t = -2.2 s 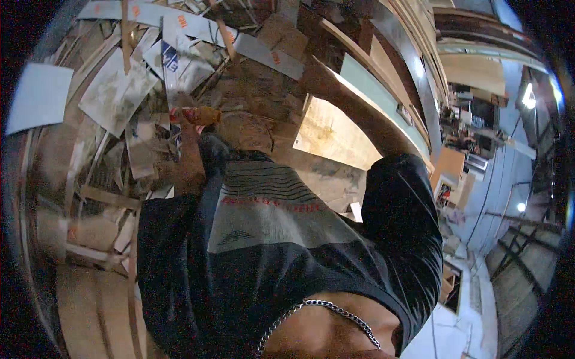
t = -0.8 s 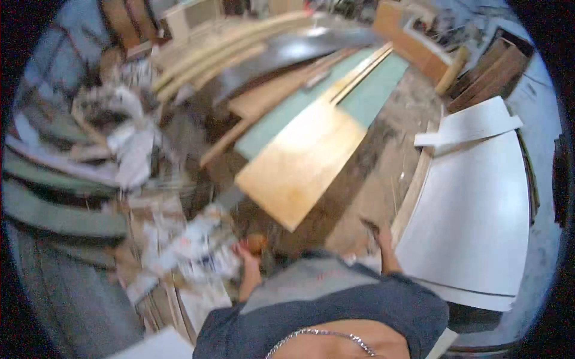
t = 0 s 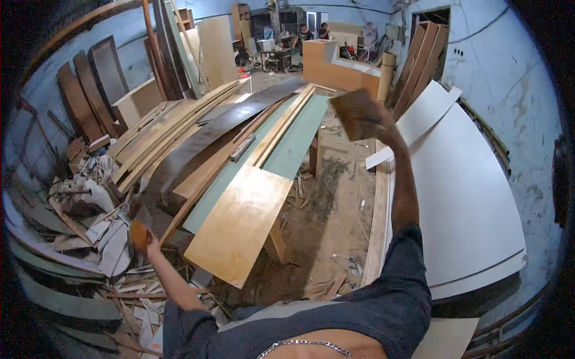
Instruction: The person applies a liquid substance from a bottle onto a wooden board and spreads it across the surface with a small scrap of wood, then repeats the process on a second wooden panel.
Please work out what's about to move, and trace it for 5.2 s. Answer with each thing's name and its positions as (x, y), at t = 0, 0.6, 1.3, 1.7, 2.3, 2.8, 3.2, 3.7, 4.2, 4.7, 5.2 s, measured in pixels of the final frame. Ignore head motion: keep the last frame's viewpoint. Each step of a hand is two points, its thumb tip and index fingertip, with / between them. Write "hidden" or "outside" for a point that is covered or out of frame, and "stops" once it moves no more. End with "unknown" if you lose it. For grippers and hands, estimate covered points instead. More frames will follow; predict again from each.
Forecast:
plastic glue bottle with red label: (139, 235) (213, 357) (170, 268) (183, 330) (196, 312) (212, 310) (218, 337) (220, 356) (192, 306) (201, 286) (202, 284)
small white square scrap spreader: (356, 114) (306, 173) (257, 228) (311, 265) (329, 262) (342, 261) (321, 254) (290, 242) (240, 238) (244, 232) (238, 263)
left hand: (134, 239)/(137, 230) (195, 332)/(203, 330) (159, 267)/(168, 266) (188, 299)/(194, 300) (200, 314)/(203, 316) (218, 307)/(217, 310) (224, 334)/(222, 337) (222, 346)/(225, 347) (185, 297)/(190, 296) (193, 280)/(196, 270) (190, 281)/(204, 273)
right hand: (366, 128)/(369, 107) (350, 303)/(356, 299) (274, 227)/(265, 224) (312, 272)/(317, 268) (331, 306)/(336, 307) (347, 264)/(351, 264) (348, 308)/(353, 308) (301, 251)/(299, 245) (252, 236)/(250, 235) (262, 232)/(255, 229) (247, 261)/(243, 261)

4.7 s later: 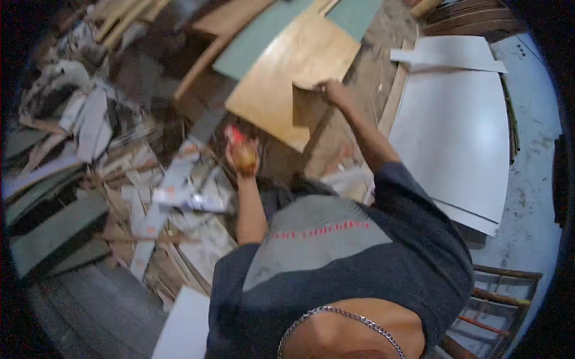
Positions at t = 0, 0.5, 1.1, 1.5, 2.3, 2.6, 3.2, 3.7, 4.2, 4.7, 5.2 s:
plastic glue bottle with red label: (240, 150) (246, 146) (245, 144) (241, 145) (261, 158) (266, 158) (271, 159) (229, 184) (212, 230) (242, 193) (303, 140)
small white square scrap spreader: (307, 86) (304, 124) (290, 138) (302, 127) (325, 107) (321, 134) (360, 157) (297, 79) (308, 72) (264, 81) (393, 207)
left hand: (230, 141)/(236, 127) (230, 144)/(250, 132) (231, 139)/(244, 130) (229, 138)/(241, 129) (247, 154)/(253, 147) (252, 154)/(267, 147) (258, 149)/(275, 143) (221, 176)/(231, 173) (202, 231)/(207, 228) (238, 183)/(238, 185) (293, 146)/(284, 146)
right hand: (333, 93)/(323, 87) (318, 124)/(310, 122) (304, 125)/(298, 125) (325, 142)/(321, 142) (342, 113)/(334, 103) (333, 127)/(326, 124) (364, 163)/(356, 160) (319, 91)/(312, 84) (310, 84)/(308, 81) (305, 101)/(290, 84) (397, 193)/(396, 198)

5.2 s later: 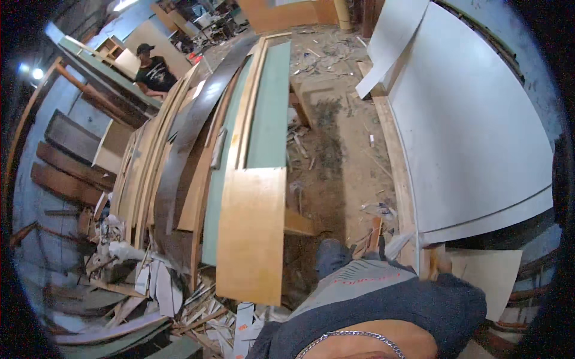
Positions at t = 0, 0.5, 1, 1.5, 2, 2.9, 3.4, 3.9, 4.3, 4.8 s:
plastic glue bottle with red label: (300, 274) (323, 206) (346, 79) (318, 61) (293, 49) (274, 51) (277, 57) (263, 87) (249, 119) (249, 109)
small white square scrap spreader: (429, 263) (418, 178) (389, 100) (360, 59) (333, 30) (274, 35) (271, 52) (260, 79) (244, 100) (248, 94)
left hand: (291, 286)/(287, 287) (331, 191)/(323, 186) (349, 88)/(340, 80) (325, 143)/(319, 146) (287, 48)/(293, 47) (269, 48)/(272, 48) (270, 55)/(266, 55) (254, 88)/(247, 88) (245, 107)/(241, 109) (242, 100)/(241, 103)
right hand: (425, 248)/(430, 250) (408, 208)/(409, 207) (396, 101)/(398, 101) (403, 127)/(408, 129) (339, 32)/(339, 31) (286, 36)/(273, 33) (275, 27)/(258, 27) (263, 69)/(250, 76) (253, 85)/(240, 90) (253, 82)/(247, 86)

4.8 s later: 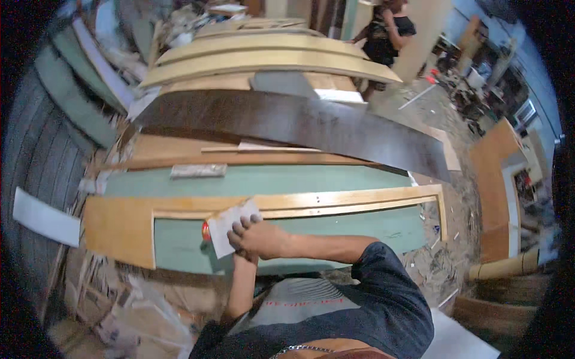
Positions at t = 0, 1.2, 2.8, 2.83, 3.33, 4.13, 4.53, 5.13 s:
plastic glue bottle with red label: (207, 231) (174, 190) (175, 153) (177, 147) (183, 139) (174, 145) (166, 144) (171, 143)
small white square scrap spreader: (233, 227) (170, 166) (187, 129) (189, 123) (176, 121) (165, 126) (158, 124) (160, 123)
left hand: (233, 213)/(243, 204) (178, 178)/(188, 170) (180, 136)/(187, 129) (182, 130)/(188, 124) (182, 134)/(184, 132) (171, 141)/(174, 140) (169, 148)/(175, 145) (223, 245)/(225, 239)
right hand: (244, 243)/(235, 231) (188, 183)/(169, 167) (226, 203)/(222, 185) (235, 204)/(233, 185) (269, 230)/(273, 213) (278, 242)/(285, 227) (289, 248)/(299, 236) (286, 250)/(298, 243)

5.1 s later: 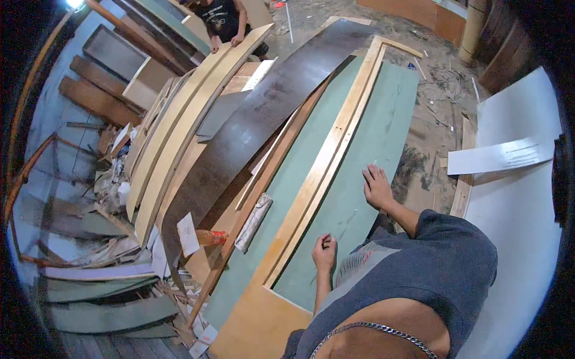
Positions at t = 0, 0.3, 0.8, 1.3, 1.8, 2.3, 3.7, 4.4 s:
left hand: (333, 240)/(328, 235) (328, 239)/(324, 237) (329, 240)/(326, 238) (330, 238)/(327, 236) (334, 235)/(330, 235) (332, 234)/(330, 235) (285, 350)/(281, 342) (287, 340)/(279, 346)
right hand: (367, 185)/(366, 171) (368, 187)/(367, 172) (368, 187)/(367, 172) (369, 184)/(367, 170) (370, 181)/(367, 167) (368, 174)/(367, 159) (314, 208)/(289, 197) (308, 203)/(289, 192)

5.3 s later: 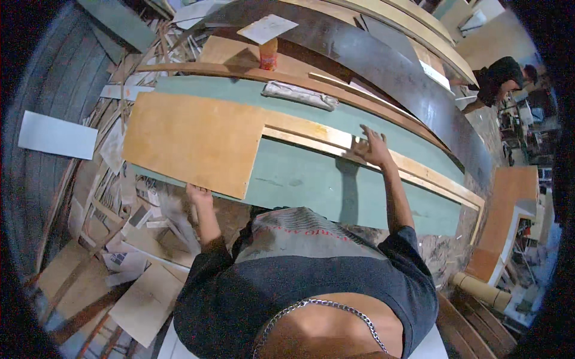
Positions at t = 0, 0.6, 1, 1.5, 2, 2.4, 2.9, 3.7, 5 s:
cloth-wrapped block: (300, 95) (302, 97) (318, 113) (303, 176) (269, 189) (272, 188) (272, 188) hidden hidden
left hand: (188, 178)/(195, 174) (186, 179)/(195, 174) (184, 179)/(192, 172) (182, 183)/(192, 175) (187, 177)/(199, 169) (177, 190)/(186, 183) (255, 156)/(256, 164) (367, 254)/(367, 248) (458, 216)/(454, 213)
right hand: (355, 151)/(362, 126) (326, 112)/(329, 100) (344, 132)/(349, 117) (333, 195)/(337, 176) (285, 200)/(289, 184) (302, 183)/(306, 175) (355, 197)/(362, 194) (335, 283)/(336, 283) (436, 265)/(434, 263)

